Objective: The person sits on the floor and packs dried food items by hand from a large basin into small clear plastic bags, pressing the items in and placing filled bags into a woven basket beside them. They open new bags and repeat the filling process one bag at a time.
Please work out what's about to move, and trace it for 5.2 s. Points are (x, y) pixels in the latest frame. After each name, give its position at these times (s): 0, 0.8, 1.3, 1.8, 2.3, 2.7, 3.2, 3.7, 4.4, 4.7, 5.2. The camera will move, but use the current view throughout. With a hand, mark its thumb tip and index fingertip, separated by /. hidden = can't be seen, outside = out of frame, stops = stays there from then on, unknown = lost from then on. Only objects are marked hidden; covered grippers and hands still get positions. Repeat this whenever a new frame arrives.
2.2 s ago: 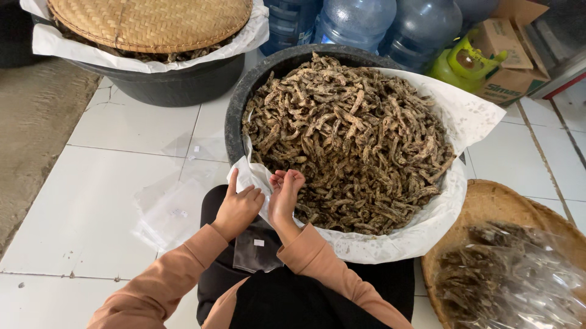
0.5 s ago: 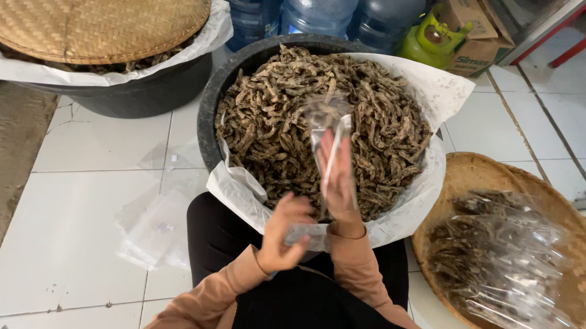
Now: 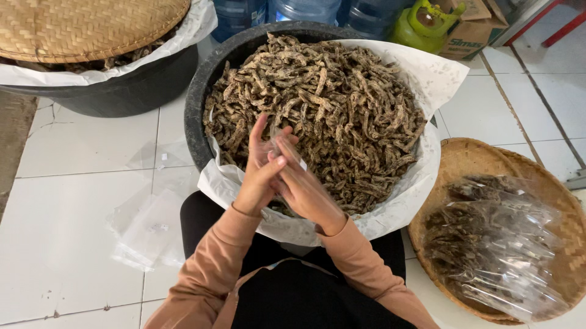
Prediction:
clear plastic bag: (282, 157) (279, 128) (291, 124) (293, 128) (295, 125) (288, 129) (283, 122) (280, 125) (289, 136) (279, 137) (239, 127)
handful of dried food strips: hidden (330, 81) (352, 74) (309, 99) (319, 92) (295, 121) (281, 129) (278, 125) (271, 134) (264, 132) (230, 132)
left hand: (284, 161)/(272, 122) (229, 127)/(264, 127) (250, 132)/(271, 131) (257, 132)/(281, 129) (255, 129)/(279, 125) (246, 123)/(269, 110) (237, 107)/(240, 89) (232, 115)/(238, 100) (244, 128)/(255, 116) (247, 130)/(257, 122) (203, 127)/(215, 120)
right hand: (276, 177)/(278, 147) (318, 118)/(314, 88) (367, 69)/(361, 60) (322, 113)/(303, 102) (319, 100)/(319, 85) (308, 138)/(303, 114) (304, 149)/(297, 140) (304, 144)/(301, 136) (290, 157)/(283, 145) (282, 158)/(269, 147) (277, 112)/(261, 72)

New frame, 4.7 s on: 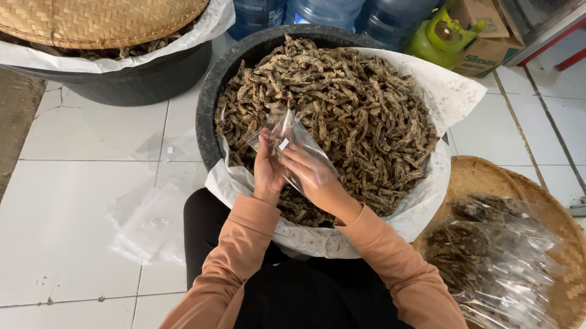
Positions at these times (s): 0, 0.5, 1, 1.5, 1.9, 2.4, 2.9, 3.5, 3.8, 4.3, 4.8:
clear plastic bag: (293, 148) (252, 133) (263, 122) (286, 125) (282, 128) (284, 134) (281, 135) (289, 132) (288, 131) (287, 136) (284, 140)
handful of dried food strips: (277, 141) (242, 137) (251, 130) hidden hidden hidden hidden hidden hidden hidden hidden
handful of dried food strips: hidden hidden (320, 87) (315, 126) (312, 136) (307, 135) (315, 139) (300, 138) (299, 139) (298, 146) (315, 136)
left hand: (260, 137)/(271, 130) (216, 131)/(228, 124) (228, 127)/(238, 123) (258, 137)/(265, 130) (250, 133)/(262, 124) (256, 142)/(268, 133) (255, 134)/(273, 128) (259, 128)/(282, 120) (265, 131)/(284, 125) (273, 135)/(286, 128) (260, 137)/(278, 129)
right hand: (295, 171)/(283, 160) (292, 122)/(280, 81) (315, 94)/(317, 72) (315, 140)/(317, 110) (316, 149)/(322, 131) (323, 141)/(321, 131) (332, 152)/(333, 149) (319, 156)/(319, 147) (309, 165)/(309, 150) (309, 156)/(301, 131) (327, 145)/(330, 142)

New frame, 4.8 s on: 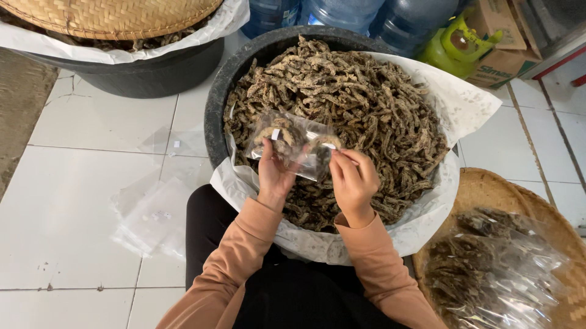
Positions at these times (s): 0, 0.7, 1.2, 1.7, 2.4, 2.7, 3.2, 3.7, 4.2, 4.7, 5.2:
clear plastic bag: (289, 144) (263, 135) (271, 132) (289, 138) (288, 142) (289, 143) (279, 141) (264, 142) (274, 139) stops
handful of dried food strips: hidden hidden hidden (366, 138) (306, 158) (301, 162) (310, 152) (269, 153) hidden hidden hidden
left hand: (265, 140)/(284, 133) (244, 135)/(255, 126) (245, 135)/(257, 125) (261, 139)/(279, 129) (269, 137)/(289, 131) (276, 137)/(282, 134) (247, 140)/(274, 127) (253, 139)/(261, 129) (250, 134)/(270, 122) (248, 138)/(265, 126) (254, 135)/(271, 127)
right hand: (332, 154)/(336, 151) (322, 147)/(326, 132) (311, 137)/(314, 120) (370, 150)/(379, 130) (322, 163)/(321, 157) (320, 173)/(315, 175) (328, 161)/(331, 157) (309, 153)/(305, 150) (351, 138)/(358, 139) (325, 148)/(320, 139) (348, 151)/(352, 141)

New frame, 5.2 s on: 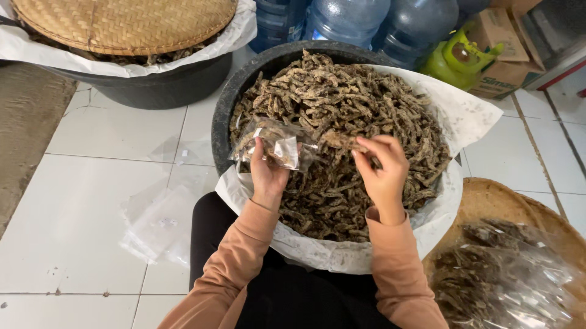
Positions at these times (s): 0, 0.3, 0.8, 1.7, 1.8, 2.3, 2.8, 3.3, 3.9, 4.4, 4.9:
clear plastic bag: (276, 144) (342, 160) (540, 220) (516, 243) stops
clear plastic bag: hidden hidden hidden (158, 222) (160, 218) (180, 180) (270, 202) (292, 217) (301, 161) (281, 154) (294, 146)
dried food strip: (341, 141) (351, 172) hidden hidden hidden hidden hidden hidden hidden hidden hidden
left hand: (258, 140)/(274, 131) (336, 150)/(346, 150) (503, 221)/(503, 226) (178, 234)/(162, 236) (171, 228)/(162, 230) (162, 196)/(159, 193) (267, 229)/(253, 197) (270, 172)/(272, 182) (309, 180)/(299, 153) (300, 193)/(295, 153) (307, 197)/(317, 159)
right hand: (351, 155)/(355, 144) (373, 176)/(365, 163) (511, 239)/(541, 213) (520, 251)/(527, 244) (480, 244)/(484, 236) (356, 177)/(356, 167) (304, 163)/(335, 142) (400, 206)/(428, 196) (318, 204)/(316, 189) (315, 206)/(317, 195) (320, 200)/(329, 172)

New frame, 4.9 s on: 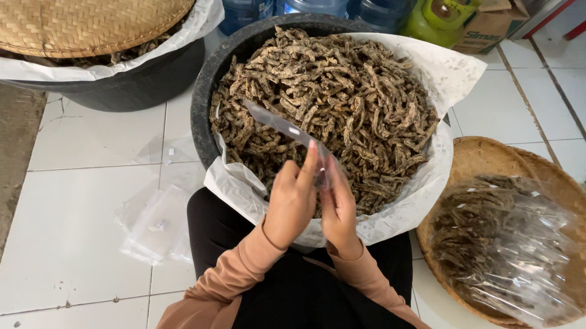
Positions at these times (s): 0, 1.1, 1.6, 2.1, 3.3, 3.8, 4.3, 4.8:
clear plastic bag: (291, 137) (287, 142) (304, 142) (304, 137) (295, 133) (300, 132) (299, 131) (295, 131)
handful of dried food strips: hidden hidden (365, 132) (379, 113) (325, 105) (331, 98) (304, 127) (285, 128)
left hand: (310, 183)/(314, 146) (241, 127)/(250, 127) (261, 136)/(280, 136) (265, 140)/(281, 139) (259, 140)/(284, 133) (258, 141)/(285, 134) (259, 136)/(290, 127) (252, 131)/(259, 121)
right hand: (322, 184)/(327, 157) (345, 153)/(370, 133) (356, 150)/(358, 132) (396, 113)/(406, 90) (329, 114)/(331, 90) (319, 105)/(328, 94) (318, 117)/(309, 103) (329, 124)/(336, 107)

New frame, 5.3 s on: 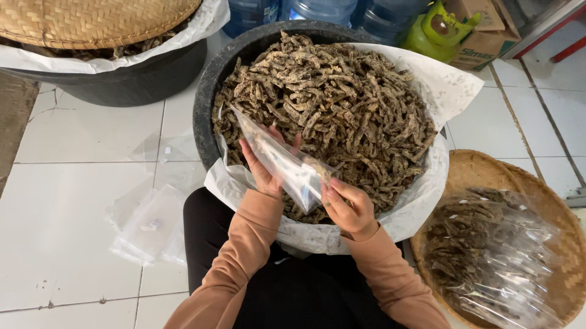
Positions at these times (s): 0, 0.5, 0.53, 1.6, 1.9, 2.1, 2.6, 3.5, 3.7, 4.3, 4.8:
clear plastic bag: (284, 163) (293, 148) (292, 147) (274, 145) (263, 139) (275, 142) (298, 147) (284, 145) (277, 147) (270, 134) (278, 140)
handful of dried food strips: (279, 155) (290, 150) (290, 149) (265, 140) (250, 140) (261, 139) (288, 144) (278, 144) (272, 142) (257, 129) (263, 141)
left hand: (244, 138)/(264, 126) (253, 135)/(277, 122) (254, 135)/(278, 122) (250, 135)/(261, 129) (228, 135)/(240, 125) (241, 136)/(254, 128) (271, 142)/(281, 136) (264, 142)/(281, 136) (257, 142)/(275, 133) (235, 131)/(253, 120) (248, 140)/(261, 128)
right hand: (325, 184)/(330, 185) (314, 174)/(310, 166) (314, 173)/(309, 163) (291, 181)/(281, 166) (310, 189)/(300, 162) (316, 184)/(305, 172) (329, 155)/(336, 148) (316, 159)/(311, 143) (305, 174)/(300, 147) (281, 195)/(274, 189) (361, 138)/(369, 122)

